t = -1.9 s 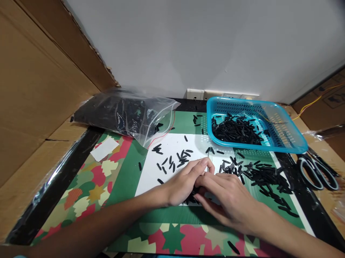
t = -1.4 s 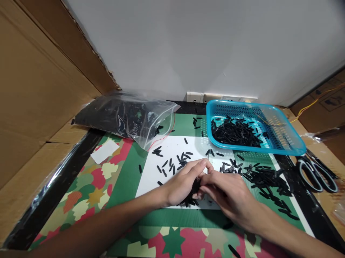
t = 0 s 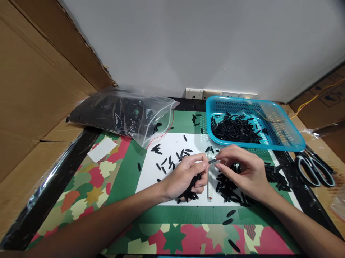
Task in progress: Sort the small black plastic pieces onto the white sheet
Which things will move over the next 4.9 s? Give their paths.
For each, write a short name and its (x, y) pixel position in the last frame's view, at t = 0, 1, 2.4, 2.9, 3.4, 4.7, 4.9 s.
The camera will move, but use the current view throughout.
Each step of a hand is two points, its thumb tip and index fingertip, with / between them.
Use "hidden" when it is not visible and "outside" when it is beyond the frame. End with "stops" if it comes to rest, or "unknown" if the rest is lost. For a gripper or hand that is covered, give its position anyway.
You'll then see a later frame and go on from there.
white-handled craft knife: (209, 179) (209, 179) (256, 154) (241, 150) (242, 148) (255, 160) (258, 174)
handful of black plastic pieces: (190, 186) (190, 187) (185, 193) (188, 195) (189, 193) (186, 189) (186, 189)
small black plastic piece: (212, 161) (209, 160) (209, 167) (214, 174) (216, 174) (211, 173) (211, 174)
left hand: (211, 161)/(204, 171) (210, 160)/(202, 171) (211, 166)/(200, 175) (217, 172)/(204, 180) (217, 171)/(205, 179) (212, 170)/(200, 177) (212, 172)/(198, 179)
right hand: (219, 165)/(218, 162) (218, 165)/(206, 165) (241, 163)/(245, 164) (229, 157)/(228, 162) (229, 156)/(230, 162) (228, 171)/(235, 166) (227, 180)/(233, 175)

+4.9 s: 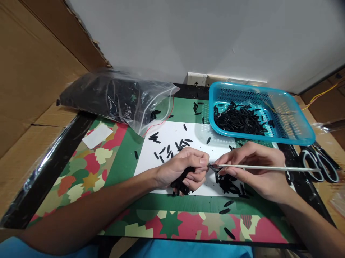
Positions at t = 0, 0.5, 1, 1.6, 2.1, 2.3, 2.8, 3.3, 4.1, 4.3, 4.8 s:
white-handled craft knife: (261, 168) (261, 179) (264, 189) (262, 196) (251, 211) (248, 209) (238, 203) (236, 199) (252, 182) (251, 183) (252, 185)
small black plastic piece: (210, 166) (206, 168) (206, 170) (204, 172) (204, 165) (204, 163) (208, 152) (207, 149) (207, 151) stops
left hand: (210, 163)/(195, 170) (209, 163)/(192, 169) (209, 164)/(188, 169) (207, 165)/(189, 169) (205, 159)/(193, 167) (203, 156)/(193, 166) (211, 159)/(198, 169) (209, 150)/(198, 162) (211, 154)/(195, 164) stops
right hand: (226, 172)/(234, 168) (225, 177)/(232, 180) (226, 184)/(227, 185) (231, 183)/(226, 188) (228, 173)/(207, 167) (227, 173)/(206, 167) (223, 172)/(218, 181) (220, 170)/(219, 175) (227, 163)/(228, 173) (226, 164)/(226, 172) (227, 166)/(226, 175)

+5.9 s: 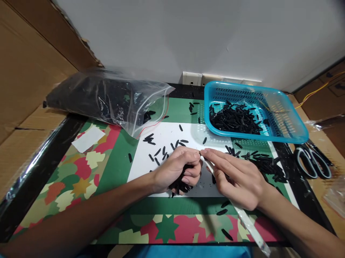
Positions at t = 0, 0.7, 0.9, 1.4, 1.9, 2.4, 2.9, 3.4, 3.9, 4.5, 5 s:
white-handled craft knife: (233, 203) (254, 175) (254, 175) (247, 189) (219, 174) (217, 180) stops
small black plastic piece: (201, 153) (203, 156) (202, 156) (203, 154) (203, 152) (205, 155) (205, 155) (205, 152) (206, 154) (208, 155) (208, 156)
left hand: (203, 155)/(188, 167) (204, 157)/(187, 168) (205, 156)/(187, 167) (209, 157)/(190, 168) (205, 154)/(192, 168) (206, 155)/(199, 172) (205, 154)/(200, 169) (203, 151)/(199, 168) (203, 150)/(199, 172) stops
right hand: (215, 175)/(213, 183) (218, 165)/(225, 171) (217, 165)/(223, 170) (218, 165)/(217, 173) (214, 157)/(208, 156) (212, 160)/(205, 155) (212, 158)/(209, 156) (213, 158)/(209, 154) (214, 157)/(209, 158) (214, 158)/(211, 162) (215, 158)/(213, 162)

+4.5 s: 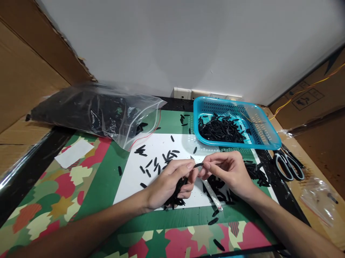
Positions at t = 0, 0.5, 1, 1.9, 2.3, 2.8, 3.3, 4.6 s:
handful of black plastic pieces: (176, 193) (176, 193) (174, 194) (183, 198) (184, 203) (183, 194) (181, 192) (175, 192)
left hand: (196, 162)/(193, 181) (195, 162)/(193, 181) (189, 156)/(194, 174) (199, 168)/(205, 163) (202, 172)/(210, 173) (200, 166)/(209, 166) (198, 168)/(197, 182) (192, 161)/(196, 176)
right hand: (204, 167)/(202, 171) (205, 167)/(204, 171) (214, 158)/(210, 155) (195, 195)/(193, 202) (200, 219)/(193, 208) (198, 198)/(198, 200) (207, 165)/(204, 170) (230, 141)/(229, 136)

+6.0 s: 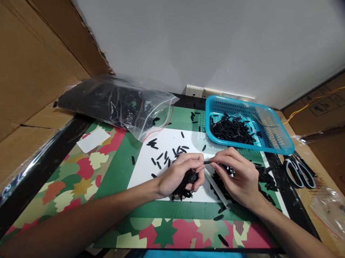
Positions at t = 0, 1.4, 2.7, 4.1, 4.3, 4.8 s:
left hand: (204, 161)/(197, 171) (204, 154)/(201, 172) (203, 156)/(207, 170) (204, 157)/(199, 170) stops
right hand: (215, 164)/(210, 163) (216, 161)/(212, 159) (215, 166)/(211, 155) (215, 161)/(210, 160) (214, 160)/(208, 159) (207, 163)/(205, 160)

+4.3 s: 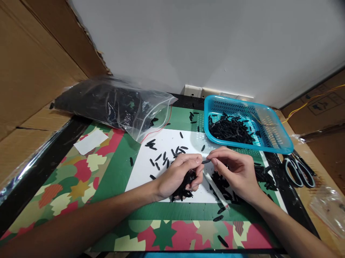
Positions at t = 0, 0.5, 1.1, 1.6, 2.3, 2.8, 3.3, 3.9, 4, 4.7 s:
small black plastic piece: hidden hidden hidden hidden hidden hidden (207, 168) (205, 162) (204, 161) (206, 166)
left hand: (202, 158)/(197, 173) (201, 156)/(197, 170) (200, 155)/(196, 170) (201, 156)/(196, 171) (201, 153)/(204, 166) (202, 154)/(206, 166) (205, 162)/(198, 178) (202, 158)/(195, 168) (201, 158)/(196, 168) (207, 163)/(202, 164)
right hand: (212, 161)/(206, 160) (205, 164)/(203, 161) (212, 160)/(207, 158) (211, 165)/(207, 166) (197, 183)/(193, 184) (197, 191)/(193, 193) (214, 171)/(210, 169) (213, 166)/(210, 166) (213, 166)/(210, 166) (211, 172)/(208, 175)

